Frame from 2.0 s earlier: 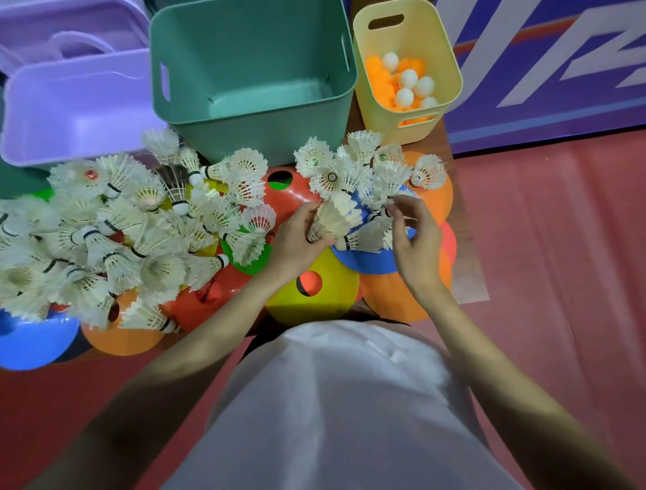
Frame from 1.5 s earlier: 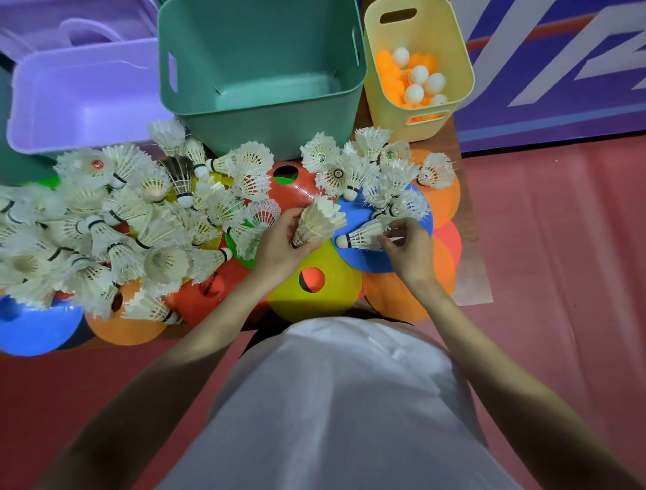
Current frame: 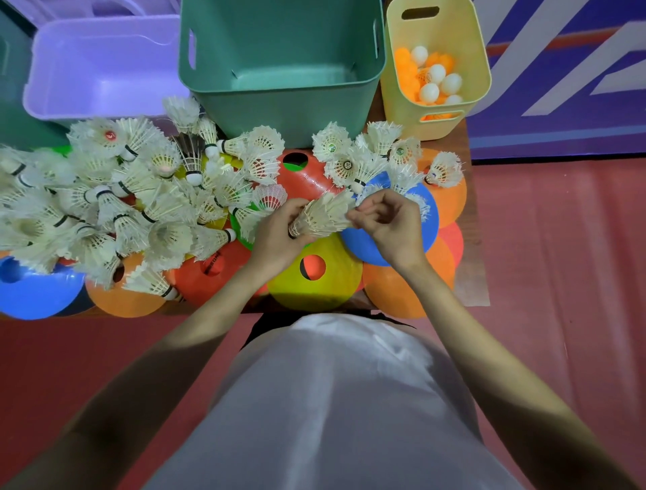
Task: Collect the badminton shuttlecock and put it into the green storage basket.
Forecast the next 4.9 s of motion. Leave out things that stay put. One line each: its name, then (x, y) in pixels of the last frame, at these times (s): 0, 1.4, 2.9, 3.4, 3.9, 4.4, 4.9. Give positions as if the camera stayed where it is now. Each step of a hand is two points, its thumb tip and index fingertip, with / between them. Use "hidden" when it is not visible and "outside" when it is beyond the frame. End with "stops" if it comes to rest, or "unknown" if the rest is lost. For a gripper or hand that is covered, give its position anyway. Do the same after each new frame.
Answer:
stack of white shuttlecocks: (322, 215) (333, 220) (220, 138) (243, 51) (287, 65) (280, 94) (268, 89)
left hand: (318, 238)/(311, 207) (317, 250)/(313, 218) (200, 172)/(184, 136) (213, 88)/(202, 47) (258, 78)/(255, 54) (238, 81)/(247, 85) (240, 80)/(249, 74)
right hand: (351, 216)/(360, 211) (368, 221)/(369, 229) (297, 110)/(297, 125) (285, 39)/(286, 56) (327, 62)/(327, 53) (316, 83)/(314, 80) (309, 79)/(311, 79)

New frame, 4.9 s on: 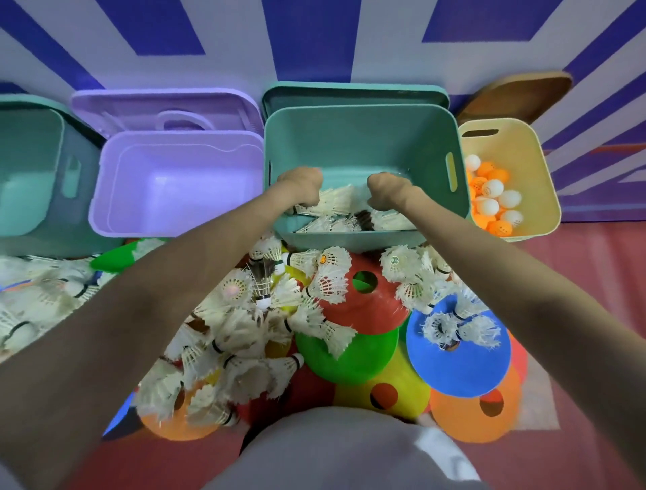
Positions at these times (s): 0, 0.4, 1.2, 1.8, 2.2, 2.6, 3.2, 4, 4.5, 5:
stack of white shuttlecocks: hidden hidden (312, 321) (347, 337) (311, 310) (290, 300) (311, 291) (279, 274) (290, 282) (364, 249)
white shuttlecock: (337, 337) (337, 337) (356, 349) hidden hidden hidden hidden hidden hidden hidden
white shuttlecock: hidden hidden hidden hidden hidden hidden hidden (328, 264) (360, 264) hidden
left hand: (309, 198)/(316, 188) (297, 222)/(302, 212) (310, 340)/(301, 312) (342, 356)/(334, 316) (310, 338)/(293, 301) (295, 326)/(272, 295) (313, 318)/(291, 285) (284, 306)/(251, 277) (292, 314)/(265, 285) (354, 283)/(328, 247)
right hand: (376, 195)/(375, 193) (352, 225)/(346, 206) (361, 339)/(356, 334) (373, 329)/(369, 334) (359, 300)/(351, 287) (340, 297)/(340, 296) (332, 304)/(329, 303) (330, 278)/(343, 280) (368, 278)/(372, 281) (417, 246)/(411, 250)

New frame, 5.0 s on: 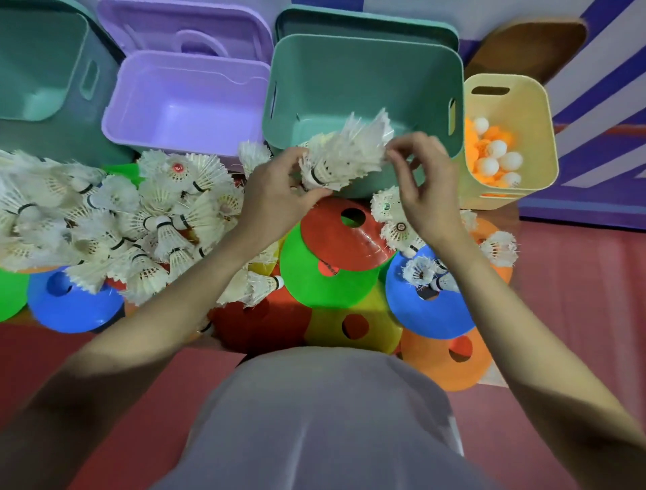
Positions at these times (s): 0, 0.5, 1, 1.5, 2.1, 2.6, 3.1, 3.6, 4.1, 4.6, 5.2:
stack of white shuttlecocks: (345, 154) (429, 83) (410, 112) (393, 133) (382, 142) (393, 143) stops
stack of white shuttlecocks: hidden hidden hidden hidden hidden hidden (400, 235) (377, 242) (340, 232) (333, 225) (342, 228)
left hand: (332, 191)/(313, 155) (398, 118)/(393, 85) (391, 140)/(389, 115) (379, 152)/(374, 130) (368, 151)/(364, 132) (357, 139)/(365, 125) (360, 234)/(367, 216) (366, 258)/(374, 212) (341, 251)/(332, 214) (338, 245)/(326, 209) (345, 253)/(340, 221)
right hand: (395, 151)/(389, 158) (465, 90)/(458, 93) (430, 107)/(421, 113) (427, 124)/(418, 118) (411, 132)/(408, 137) (414, 161)/(411, 151) (415, 228)/(418, 227) (394, 231)/(395, 237) (412, 229)/(404, 214) (405, 219)/(405, 222) (355, 240)/(352, 233)

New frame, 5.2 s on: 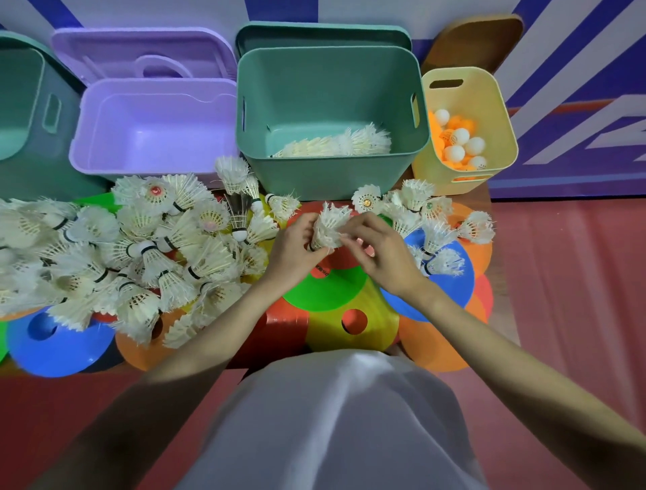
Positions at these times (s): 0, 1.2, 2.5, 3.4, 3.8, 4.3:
stack of white shuttlecocks: (329, 226) (311, 216) (320, 214) (368, 238) (364, 231) (365, 132)
white shuttlecock: (367, 199) (367, 199) (344, 195) hidden hidden hidden
white shuttlecock: (437, 236) (437, 236) (437, 236) (425, 238) (440, 192) hidden
left hand: (336, 251)/(326, 221) (311, 245)/(305, 213) (316, 241)/(306, 212) (370, 274)/(359, 243) (371, 266)/(352, 238) (343, 174)/(329, 134)
right hand: (344, 236)/(340, 230) (319, 219)/(320, 224) (356, 212)/(353, 207) (438, 246)/(436, 247) (464, 209)/(457, 214) (414, 133)/(409, 138)

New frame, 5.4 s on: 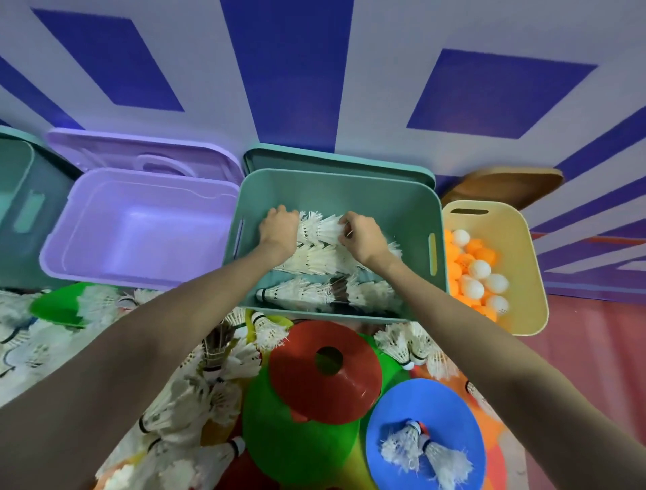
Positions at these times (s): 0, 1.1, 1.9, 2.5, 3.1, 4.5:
stack of white shuttlecocks: hidden hidden (412, 457) (403, 450) (419, 472) (415, 416)
white shuttlecock: (446, 463) (446, 463) (446, 463) (476, 486) hidden hidden
left hand: (277, 234)/(288, 219) (334, 362)/(343, 341) (415, 485)/(411, 420) (403, 466)/(396, 436) (398, 481)/(398, 440) (410, 431)/(420, 389)
right hand: (347, 235)/(342, 225) (417, 382)/(415, 362) (468, 470)/(457, 445) (504, 482)/outside (458, 478)/outside (500, 407)/(494, 401)

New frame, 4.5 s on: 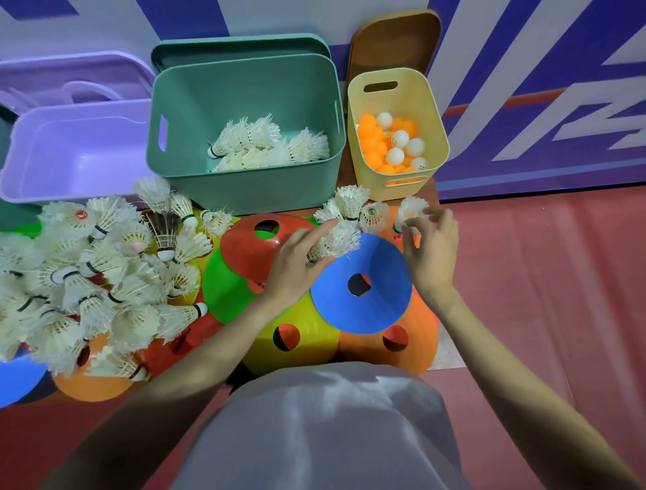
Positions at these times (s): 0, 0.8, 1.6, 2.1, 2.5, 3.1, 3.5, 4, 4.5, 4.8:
stack of white shuttlecocks: (334, 241) (329, 225) (323, 223) (326, 227) (327, 223) (292, 214) (286, 212) (274, 217) (271, 195) (268, 129)
white shuttlecock: (374, 216) hidden (380, 216) (367, 199) hidden hidden hidden hidden hidden hidden
white shuttlecock: (351, 202) (351, 202) (351, 202) (351, 202) (351, 202) (351, 202) (345, 202) (340, 186) hidden hidden
left hand: (332, 256)/(333, 217) (324, 251)/(321, 210) (316, 248)/(314, 207) (320, 253)/(320, 210) (311, 252)/(311, 213) (284, 245)/(276, 208) (277, 245)/(268, 207) (267, 249)/(256, 212) (250, 234)/(244, 190) (240, 159)/(235, 104)
right hand: (409, 227)/(406, 225) (359, 226)/(362, 211) (400, 215)/(403, 220) (386, 204)/(386, 210) (356, 217)/(359, 220) (364, 223)/(361, 210) (355, 209)/(355, 197) (352, 191)/(353, 198) (318, 189)/(315, 196) (315, 134)/(309, 137)

